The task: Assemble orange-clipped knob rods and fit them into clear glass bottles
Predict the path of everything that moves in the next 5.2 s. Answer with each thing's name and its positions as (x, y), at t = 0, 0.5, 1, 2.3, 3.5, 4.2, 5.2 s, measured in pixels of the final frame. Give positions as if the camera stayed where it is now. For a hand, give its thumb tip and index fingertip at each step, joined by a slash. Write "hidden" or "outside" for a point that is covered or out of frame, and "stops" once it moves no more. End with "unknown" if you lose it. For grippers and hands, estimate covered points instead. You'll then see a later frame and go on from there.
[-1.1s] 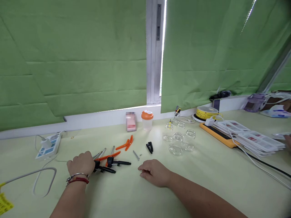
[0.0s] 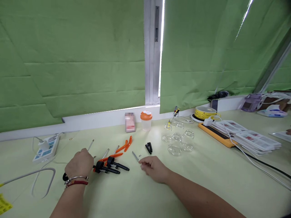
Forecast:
black knob with metal rod: (85, 155) (127, 180) (126, 179) (125, 180) (129, 174) (129, 174) (131, 176)
bent orange lever clip: (126, 145) (126, 145) (126, 145) (154, 159) (148, 163) (146, 164) (148, 171)
left hand: (88, 155)/(88, 156) (134, 182)/(135, 184) (130, 185)/(132, 183) (133, 174)/(131, 178) (137, 171)/(137, 177) (137, 171)/(136, 175) (140, 176)/(139, 170)
right hand: (142, 165)/(139, 164) (150, 148)/(149, 149) (137, 146)/(135, 142) (153, 162)/(155, 154) (151, 166)/(146, 163) (150, 170)/(145, 164) (148, 168)/(145, 170)

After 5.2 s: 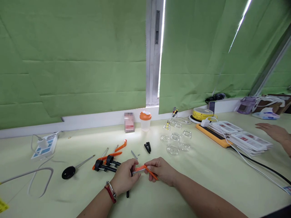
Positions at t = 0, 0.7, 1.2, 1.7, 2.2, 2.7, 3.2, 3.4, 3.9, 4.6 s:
black knob with metal rod: (130, 174) (132, 165) (134, 169) (136, 173) (138, 175) (139, 175) (139, 175) (139, 176) (138, 177) (136, 179)
bent orange lever clip: (146, 168) (149, 160) (148, 166) (147, 169) (146, 172) (145, 171) (145, 171) (145, 171) (144, 172) (142, 173)
left hand: (139, 173)/(138, 168) (137, 164)/(137, 163) (138, 175)/(139, 166) (141, 180)/(140, 171) (143, 185)/(141, 174) (144, 183)/(142, 172) (140, 165)/(143, 169) (139, 168)/(142, 170) (137, 172)/(143, 174) (135, 175)/(142, 178)
right hand: (147, 166)/(143, 168) (150, 159)/(147, 160) (148, 167)/(147, 163) (147, 169)/(145, 167) (147, 173)/(142, 171) (148, 173)/(140, 171) (149, 172)/(140, 169) (149, 172)/(139, 169) (153, 157)/(148, 158) (138, 159)/(137, 159)

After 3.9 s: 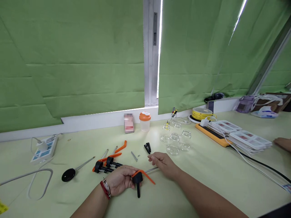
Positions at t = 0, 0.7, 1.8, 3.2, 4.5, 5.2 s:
short metal pin: (135, 156) (135, 156) (137, 163) (141, 158) (137, 164) (137, 171)
right hand: (152, 157)/(147, 159) (138, 159)/(137, 160) (145, 169)/(144, 166) (141, 151)/(141, 154) (133, 160)/(136, 158) (135, 168)/(135, 165)

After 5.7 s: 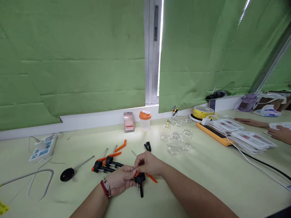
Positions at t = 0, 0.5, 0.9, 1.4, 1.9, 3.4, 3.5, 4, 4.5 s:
black knob with metal rod: (140, 179) (140, 179) (140, 179) (139, 176) (131, 163) (124, 159) stops
bent orange lever clip: (147, 174) (148, 176) (142, 172) (138, 163) (134, 155) (127, 149) stops
short metal pin: (137, 184) (138, 189) (140, 192) (142, 187) (136, 168) (132, 160) stops
black plastic sleeve clip: (146, 147) (146, 147) (146, 147) (146, 147) (147, 148) (142, 157) (142, 158) (142, 159) (141, 160)
left hand: (139, 170)/(142, 177) (139, 171)/(141, 176) (140, 178)/(145, 176) (144, 180)/(146, 174) (136, 160)/(135, 161) (129, 154)/(129, 155) (129, 155)/(129, 156) (133, 160)/(131, 157) (134, 162)/(129, 157)
right hand: (137, 171)/(136, 170) (139, 176)/(137, 176) (142, 187)/(135, 180) (141, 183)/(133, 182) (150, 145)/(147, 144) (143, 160)/(139, 158) (142, 160)/(139, 158) (142, 161)/(139, 160) (140, 162)/(137, 161)

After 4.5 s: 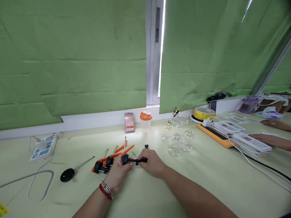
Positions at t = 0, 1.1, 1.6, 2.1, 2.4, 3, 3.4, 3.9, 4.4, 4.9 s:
black knob with metal rod: (125, 159) (124, 160) (124, 157) (123, 155) (123, 154) (126, 154) (128, 154) (129, 157) (129, 161) (132, 167)
bent orange lever clip: (129, 150) (128, 149) (129, 149) (129, 148) (127, 150) (125, 160) hidden hidden hidden hidden
black plastic sleeve clip: (141, 161) (140, 162) (139, 162) (136, 163) (136, 164) (139, 172) (139, 173) (139, 174) (139, 176) (137, 176)
right hand: (140, 163)/(138, 162) (140, 164)/(137, 163) (136, 164)/(135, 164) (134, 166)/(135, 165) (132, 167)/(136, 166) (132, 168)/(137, 164) (133, 167)/(138, 164) (132, 167)/(138, 165) (131, 168)/(137, 166) (140, 149)/(140, 155)

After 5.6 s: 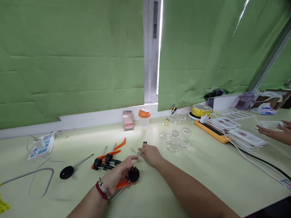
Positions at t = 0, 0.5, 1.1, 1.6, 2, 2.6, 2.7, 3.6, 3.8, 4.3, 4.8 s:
small silver screw: (139, 153) (141, 155) (134, 159) (133, 164) hidden hidden hidden hidden hidden hidden hidden
right hand: (141, 153)/(141, 156) (143, 155)/(143, 156) (136, 162)/(134, 160) (134, 172)/(134, 166) (135, 175)/(134, 167) (136, 175)/(133, 167) (136, 175)/(133, 167) (137, 178)/(134, 166) (136, 178)/(135, 167) (134, 176)/(136, 165) (133, 175)/(137, 166)

